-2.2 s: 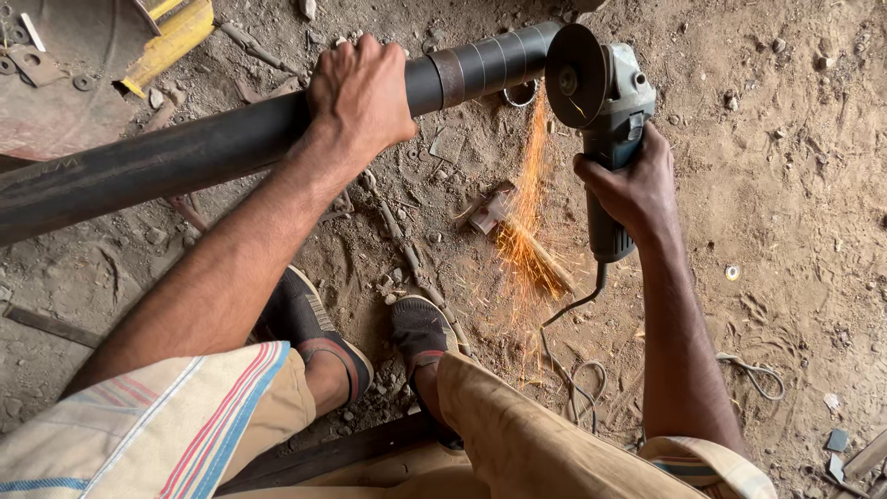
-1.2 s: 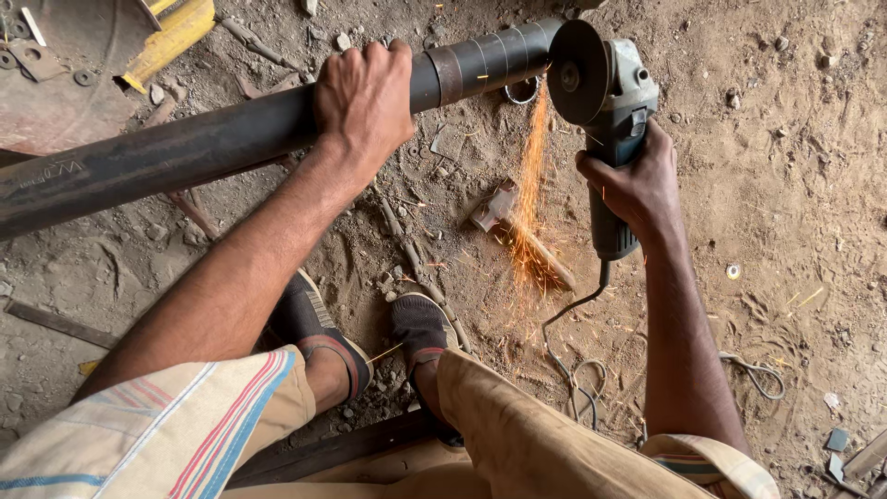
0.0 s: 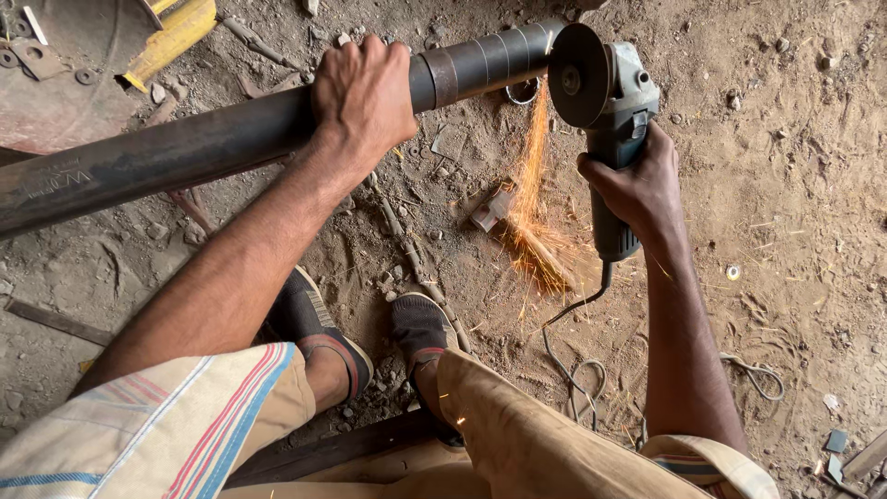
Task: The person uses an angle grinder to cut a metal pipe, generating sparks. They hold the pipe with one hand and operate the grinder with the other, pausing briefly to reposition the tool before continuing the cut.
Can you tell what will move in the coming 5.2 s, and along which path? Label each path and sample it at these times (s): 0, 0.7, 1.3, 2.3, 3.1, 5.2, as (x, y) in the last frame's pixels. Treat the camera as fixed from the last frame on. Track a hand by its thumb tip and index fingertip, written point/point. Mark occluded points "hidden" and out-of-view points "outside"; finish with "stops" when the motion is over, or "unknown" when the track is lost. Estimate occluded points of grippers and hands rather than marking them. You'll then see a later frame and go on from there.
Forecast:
long dark metal pipe: (270, 130) (252, 170) (260, 168) (264, 172) (269, 164) (286, 172)
corded angle grinder: (615, 134) (597, 195) (590, 182) (585, 175) (592, 174) hidden
left hand: (390, 107)/(382, 64) (374, 158)/(366, 109) (393, 156)/(373, 114) (390, 157)/(368, 114) (392, 150)/(377, 98) (670, 297)/(680, 289)
right hand: (585, 167)/(608, 141) (562, 225)/(583, 197) (568, 208)/(594, 186) (559, 207)/(589, 171) (564, 203)/(593, 169) unknown

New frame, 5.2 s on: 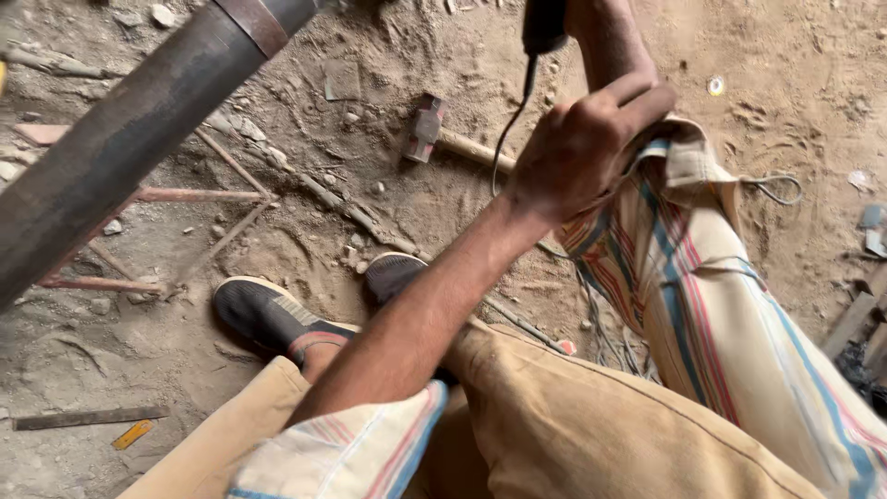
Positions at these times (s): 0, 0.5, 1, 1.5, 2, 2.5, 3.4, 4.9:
long dark metal pipe: (90, 164) (90, 164) (90, 164) (90, 164) (66, 195) (61, 192) (74, 186) (88, 174)
left hand: (663, 110)/(672, 93) (616, 227)/(607, 231) (634, 162)/(577, 169) (277, 78)/outside (243, 107)/(200, 74) (238, 104)/(193, 68) (240, 102)/(186, 52) (247, 95)/(181, 33)

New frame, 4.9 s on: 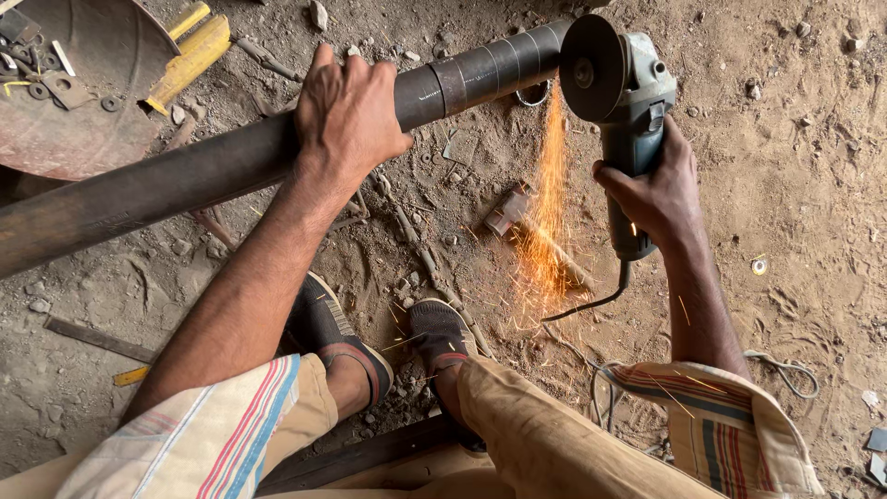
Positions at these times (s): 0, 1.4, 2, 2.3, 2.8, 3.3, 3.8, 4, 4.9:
corded angle grinder: (631, 130) (627, 128) (630, 124) (629, 123) (634, 117) (636, 117) (635, 109) (635, 109) (636, 133)
left hand: (397, 136)/(376, 79) (397, 121)/(380, 56) (393, 111)/(383, 60) (393, 107)/(392, 57) (405, 118)/(388, 69) (424, 130)/(392, 78) (420, 128)/(391, 76) (417, 124)/(393, 71) (410, 121)/(396, 61)
right hand: (599, 173)/(631, 130) (596, 170)/(626, 130) (598, 167)/(626, 128) (600, 167)/(628, 127) (601, 159)/(631, 125) (603, 161)/(634, 121) (605, 154)/(635, 114) (606, 155)/(636, 114) (600, 175)/(632, 141)

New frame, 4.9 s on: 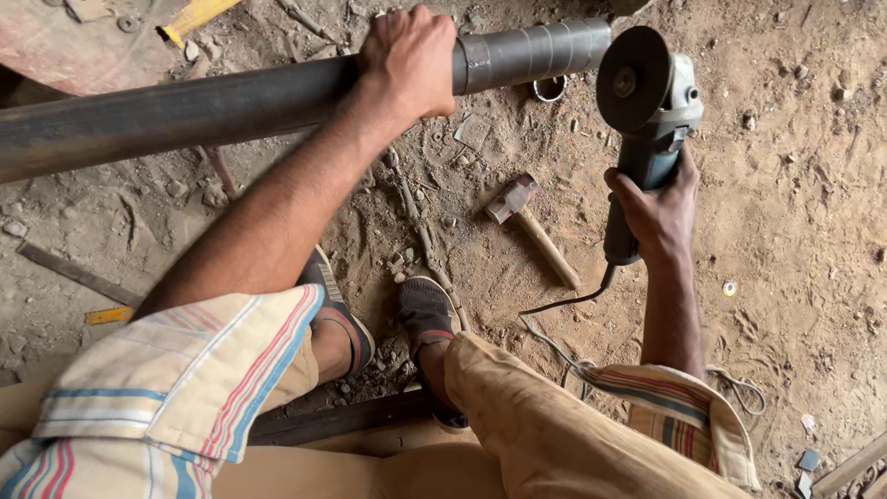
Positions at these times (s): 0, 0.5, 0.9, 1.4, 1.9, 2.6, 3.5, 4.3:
long dark metal pipe: (302, 96) (301, 95) (301, 94) (302, 93) (283, 99) stops
corded angle grinder: (650, 141) (643, 130) (641, 134) (642, 129) (640, 128) (642, 122) stops
left hand: (432, 100)/(427, 38) (434, 106)/(421, 35) (430, 97)/(421, 37) (432, 98)/(423, 38) (434, 88)/(431, 35) (437, 74)/(438, 12) (433, 97)/(425, 35) (429, 83)/(424, 32)
right hand: (611, 177)/(645, 149) (606, 166)/(641, 139) (605, 169)/(643, 142) (609, 168)/(644, 142) (607, 165)/(639, 132) stops

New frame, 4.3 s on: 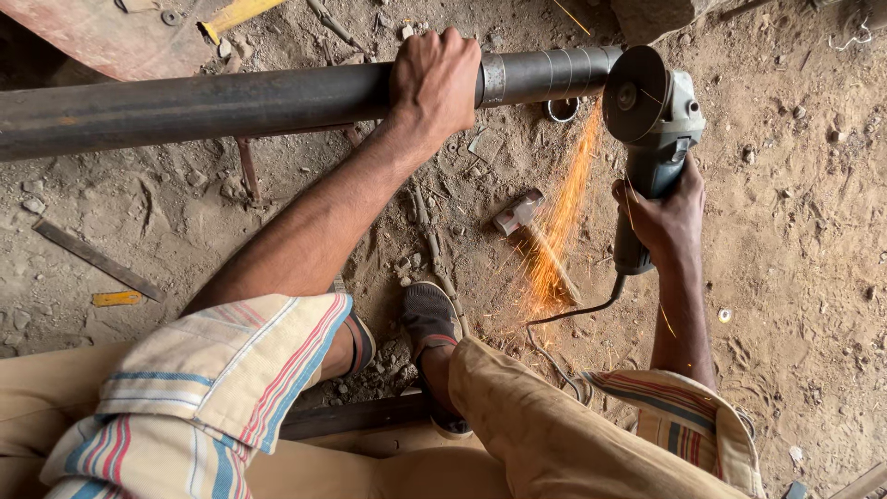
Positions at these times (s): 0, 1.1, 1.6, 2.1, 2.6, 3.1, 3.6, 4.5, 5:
long dark metal pipe: (312, 98) (331, 99) stops
corded angle grinder: (654, 152) (661, 181) (648, 164) (648, 164) (652, 161) (656, 152) (657, 145) stops
left hand: (451, 99)/(451, 50) (454, 124)/(444, 60) (450, 123)/(427, 74) (453, 123)/(428, 73) (453, 123)/(434, 67) (445, 114)/(434, 59) (444, 112)/(439, 57) (442, 106)/(436, 60) (443, 112)/(440, 52)
right hand: (620, 188)/(651, 162) (621, 211)/(653, 192) (613, 192)/(648, 167) (613, 194)/(647, 167) (618, 193)/(649, 165) (623, 190)/(656, 159) (624, 185)/(656, 153) (630, 179)/(662, 146) (626, 186)/(652, 158)

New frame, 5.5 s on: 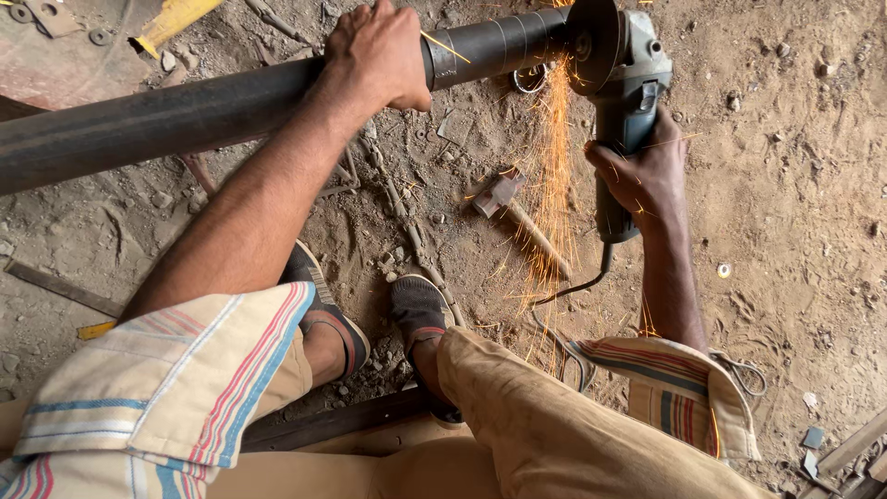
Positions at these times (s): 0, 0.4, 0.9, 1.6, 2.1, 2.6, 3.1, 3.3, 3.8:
corded angle grinder: (622, 105) (611, 144) (620, 130) (618, 111) (612, 170) (623, 116) (623, 100) stops
left hand: (413, 108)/(393, 30) (417, 107)/(391, 56) (393, 93)/(397, 26) (389, 77)/(395, 23) (396, 107)/(386, 63) (385, 103)/(384, 36) (380, 88)/(380, 33) (380, 85)/(379, 35) (379, 85)/(376, 44)
right hand: (593, 149)/(620, 120) (581, 182)/(611, 153) (586, 162)/(620, 130) (590, 152)/(623, 118) (582, 201)/(612, 169) (592, 156)/(634, 114) (594, 144)/(634, 102) (593, 146)/(632, 103) (594, 150)/(630, 110)

